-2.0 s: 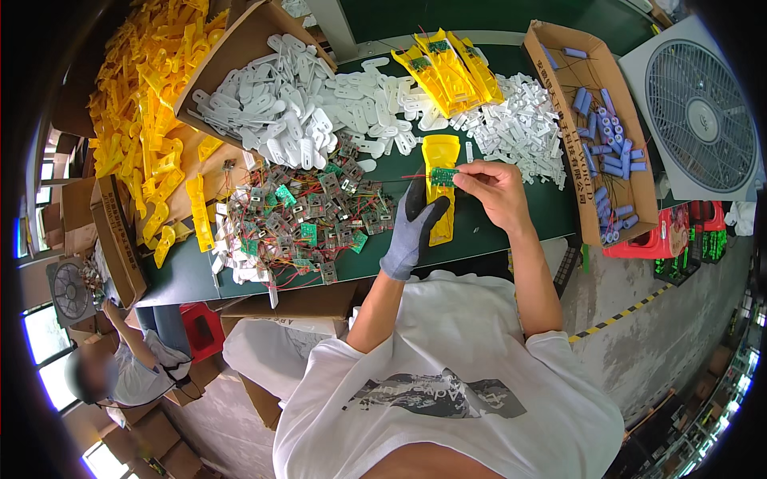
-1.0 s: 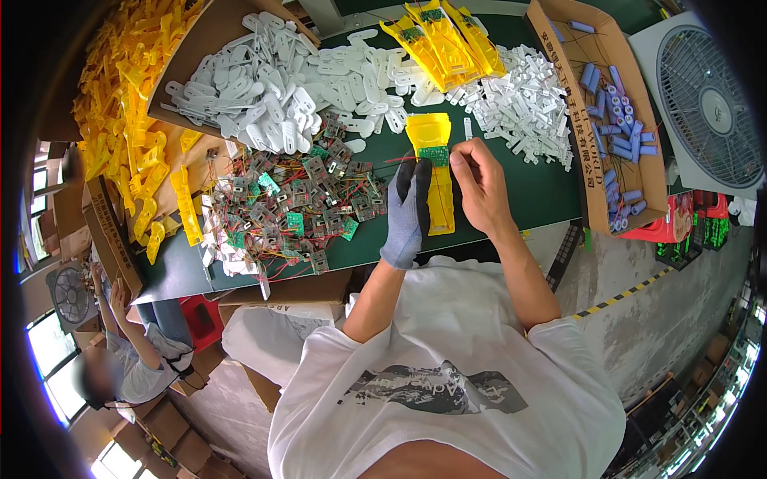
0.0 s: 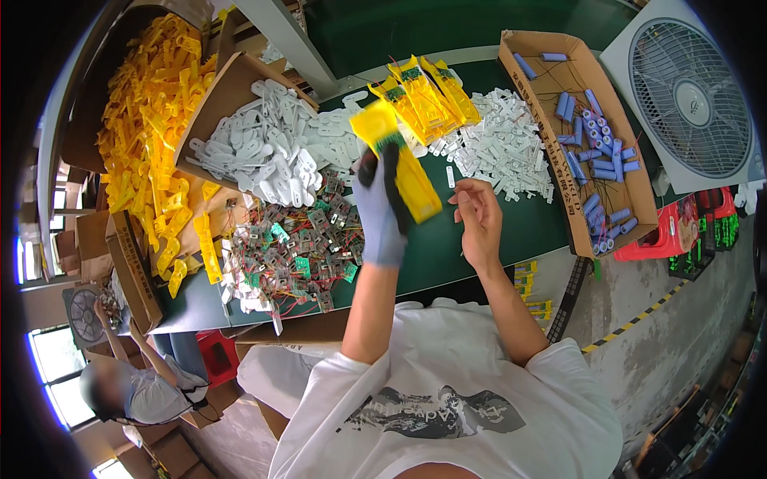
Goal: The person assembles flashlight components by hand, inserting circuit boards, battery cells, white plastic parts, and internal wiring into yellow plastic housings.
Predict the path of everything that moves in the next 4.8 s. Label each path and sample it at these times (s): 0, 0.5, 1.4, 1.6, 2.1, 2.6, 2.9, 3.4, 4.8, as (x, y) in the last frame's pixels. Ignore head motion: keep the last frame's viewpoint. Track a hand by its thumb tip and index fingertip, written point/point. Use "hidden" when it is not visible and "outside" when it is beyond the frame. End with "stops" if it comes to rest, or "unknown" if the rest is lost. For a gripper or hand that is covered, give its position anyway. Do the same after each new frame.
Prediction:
yellow plastic housing: (398, 162) (356, 116) stops
green circuit board with wires: (388, 144) (353, 92) stops
yellow plastic housing: (209, 248) (209, 248) (193, 283) (232, 336) (293, 290) (254, 244) (260, 272) (237, 281) (350, 172)
white module wired to small green board: hidden hidden hidden hidden (244, 285) (203, 191) (239, 179) (220, 125) (397, 78)
left hand: (395, 147)/(395, 141) (352, 196)/(327, 168) (199, 308)/(201, 290) (241, 369)/(232, 341) (301, 305)/(283, 299) (265, 262)/(248, 257) (262, 282)/(246, 285) (246, 286)/(229, 283) (366, 183)/(367, 162)
right hand: (458, 195)/(454, 192) (450, 208)/(448, 207) (337, 255)/(325, 237) (279, 322)/(267, 317) (253, 284)/(252, 267) (209, 186)/(222, 173) (244, 175)/(255, 176) (224, 143)/(231, 138) (408, 73)/(402, 75)

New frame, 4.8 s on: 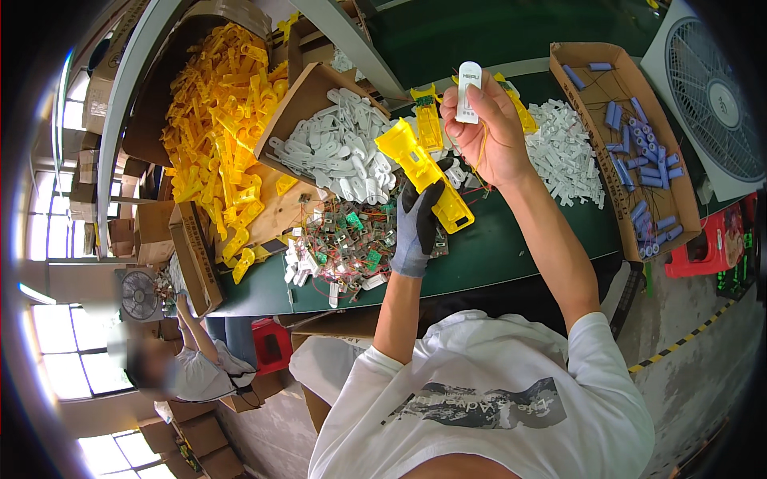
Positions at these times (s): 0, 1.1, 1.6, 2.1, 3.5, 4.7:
yellow plastic housing: (423, 175) (390, 206) (416, 209) (376, 201) (379, 178) (425, 230)
white module wired to small green board: (469, 92) hidden hidden hidden (455, 262) (455, 262)
flat white plastic switch piece: hidden hidden hidden (410, 198) (458, 224) hidden
left hand: (439, 184)/(439, 166) (389, 216)/(401, 195) (419, 220)/(425, 211) (362, 222)/(386, 202) (397, 184)/(393, 176) (447, 233)/(434, 217)
right hand: (476, 88)/(471, 90) (485, 213)/(490, 179) (501, 209)/(502, 186) (491, 219)/(489, 200) (470, 240)/(456, 208) (479, 237)/(480, 217)

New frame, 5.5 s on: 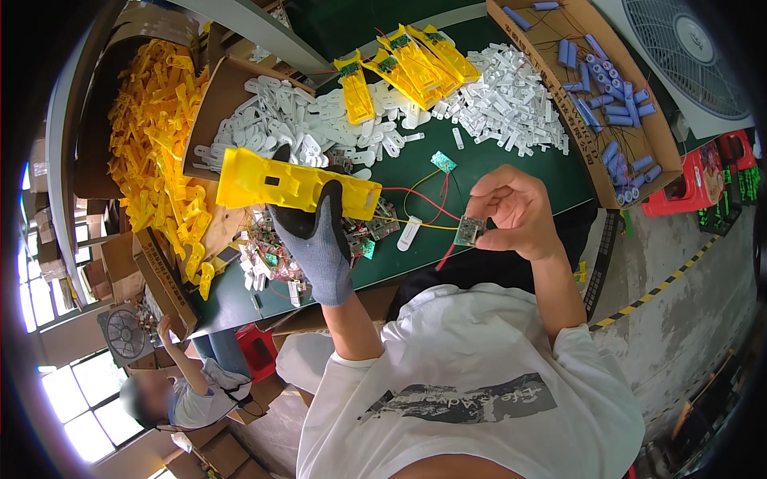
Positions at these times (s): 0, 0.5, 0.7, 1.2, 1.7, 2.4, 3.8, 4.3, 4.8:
yellow plastic housing: (300, 188) (383, 185) (386, 184) (397, 183) (422, 204) (430, 203) (448, 200) (460, 207) (454, 227)
green circuit board with wires: (470, 231) (469, 169) (467, 174) (437, 191) (438, 196) (436, 186) (443, 184) (453, 193) (450, 219)
left hand: (335, 189)/(276, 163) (417, 202)/(359, 155) (421, 207)/(411, 177) (429, 218)/(416, 195) (423, 206)/(433, 203) (434, 211)/(394, 159) (435, 195)/(411, 163) (455, 196)/(422, 167) (456, 224)/(419, 184)
right hand: (476, 243)/(470, 201) (487, 163)/(467, 149) (484, 169)/(468, 158) (450, 192)/(444, 179) (450, 206)/(457, 192) (453, 182)/(449, 180) (459, 185)/(462, 186) (474, 192)/(481, 198) (492, 155)/(491, 161)

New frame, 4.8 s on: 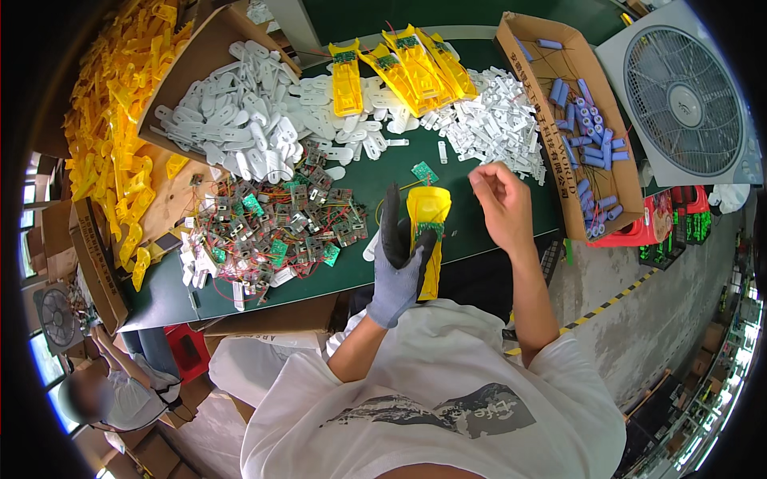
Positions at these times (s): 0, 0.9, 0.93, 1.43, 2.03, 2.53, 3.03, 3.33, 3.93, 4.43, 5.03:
yellow plastic housing: (428, 241) (388, 247) (393, 245) (428, 232) (449, 226) (445, 229) (441, 242) (445, 246) (440, 244) (430, 243) (437, 235)
green circuit board with wires: (429, 232) (385, 232) (389, 230) (425, 215) (449, 213) (448, 210) (453, 220) (456, 223) (450, 224) (438, 230) (438, 217)
flat white plastic switch piece: hidden (420, 181) (424, 197) (456, 224) (480, 226) (489, 229) (487, 235) (490, 236) (484, 232) (469, 238) (469, 235)
left hand: (430, 238)/(396, 190) (387, 235)/(367, 202) (391, 233)/(373, 200) (428, 217)/(424, 201) (452, 220)/(449, 197) (444, 213)/(423, 172) (428, 216)/(425, 179) (433, 220)/(429, 186) (429, 221)/(428, 190) (427, 232)/(413, 188) (436, 218)/(438, 197)
right hand: (478, 174)/(474, 179) (421, 201)/(419, 157) (424, 211)/(420, 167) (455, 232)/(456, 201) (476, 223)/(475, 201) (458, 226)/(458, 201) (459, 233)/(461, 210) (459, 236)/(461, 213) (457, 239)/(457, 216) (447, 247)/(446, 223) (460, 237)/(464, 212)

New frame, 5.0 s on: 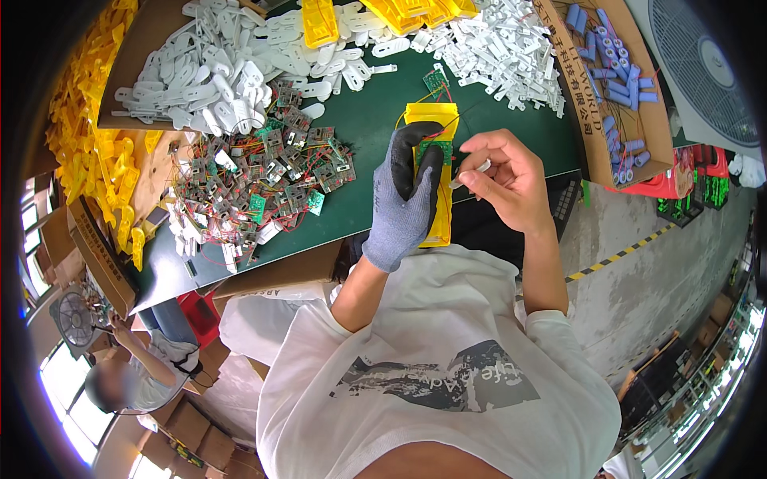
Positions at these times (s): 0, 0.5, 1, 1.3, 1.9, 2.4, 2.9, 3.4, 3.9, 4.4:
yellow plastic housing: (434, 175) (439, 168) (438, 153) (436, 157) (427, 154) (346, 211) (409, 204) (419, 140) (454, 149) (462, 149)
green circuit board with wires: (434, 153) (445, 153) (445, 142) (444, 143) (425, 141) (339, 204) (403, 190) (396, 128) (428, 146) hidden
white module wired to small green board: hidden hidden hidden hidden hidden (376, 144) (227, 132) hidden hidden hidden
flat white plastic switch piece: (472, 174) (459, 155) (455, 143) (454, 144) (442, 143) (360, 201) (386, 163) (416, 122) (447, 134) hidden
left hand: (432, 155)/(432, 130) (438, 158)/(436, 138) (441, 151)/(440, 134) (436, 151)/(439, 135) (426, 150)/(421, 126) (340, 218)/(292, 196) (409, 200)/(356, 161) (396, 142)/(350, 118) (454, 192)/(455, 147) (469, 162)/(472, 146)
right hand: (462, 176)/(465, 146) (453, 175)/(453, 135) (455, 160)/(454, 126) (455, 161)/(451, 129) (454, 171)/(444, 132) (401, 149)/(387, 133) (249, 112)/(242, 102) (445, 173)/(456, 124) (482, 171)/(480, 127) (485, 172)/(482, 132)

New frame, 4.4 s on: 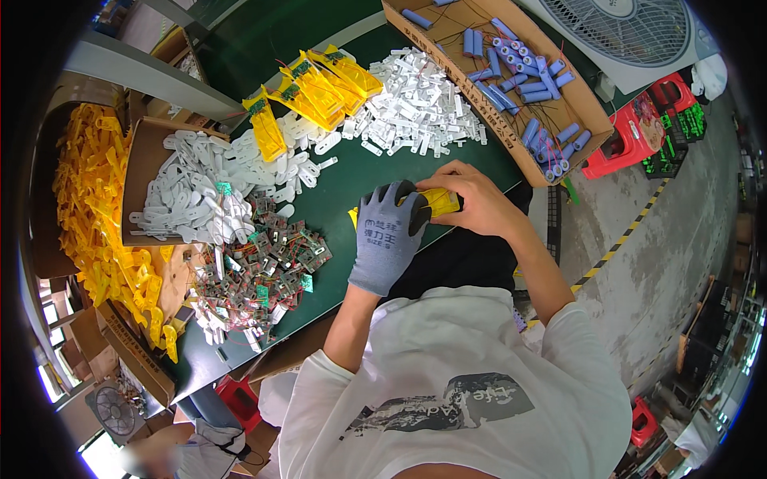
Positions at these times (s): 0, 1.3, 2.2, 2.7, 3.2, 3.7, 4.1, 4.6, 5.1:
yellow plastic housing: (410, 208) (411, 209) (407, 213) (404, 216) (400, 218) (405, 217) (397, 222) (404, 221) (404, 220)
green circuit board with wires: hidden hidden (385, 213) hidden hidden hidden (373, 245) hidden hidden
purple battery cell: hidden (516, 91) (420, 208) (402, 214) stops
small white plastic clip: hidden hidden hidden (427, 145) (452, 156) (498, 163) (483, 199) (439, 203) (438, 200)
left hand: (419, 217)/(417, 203) (400, 224)/(400, 210) (406, 232)/(406, 207) (402, 229)/(397, 211) (397, 233)/(388, 215) (393, 239)/(385, 219) (382, 239)/(377, 222) (390, 238)/(382, 219) (394, 239)/(388, 220)
right hand: (438, 220)/(422, 188) (510, 111)/(513, 96) (435, 214)/(423, 206) (430, 152)/(434, 137) (448, 162)/(451, 150) (502, 174)/(509, 166) (497, 199)/(499, 187) (445, 203)/(437, 195) (447, 204)/(426, 186)

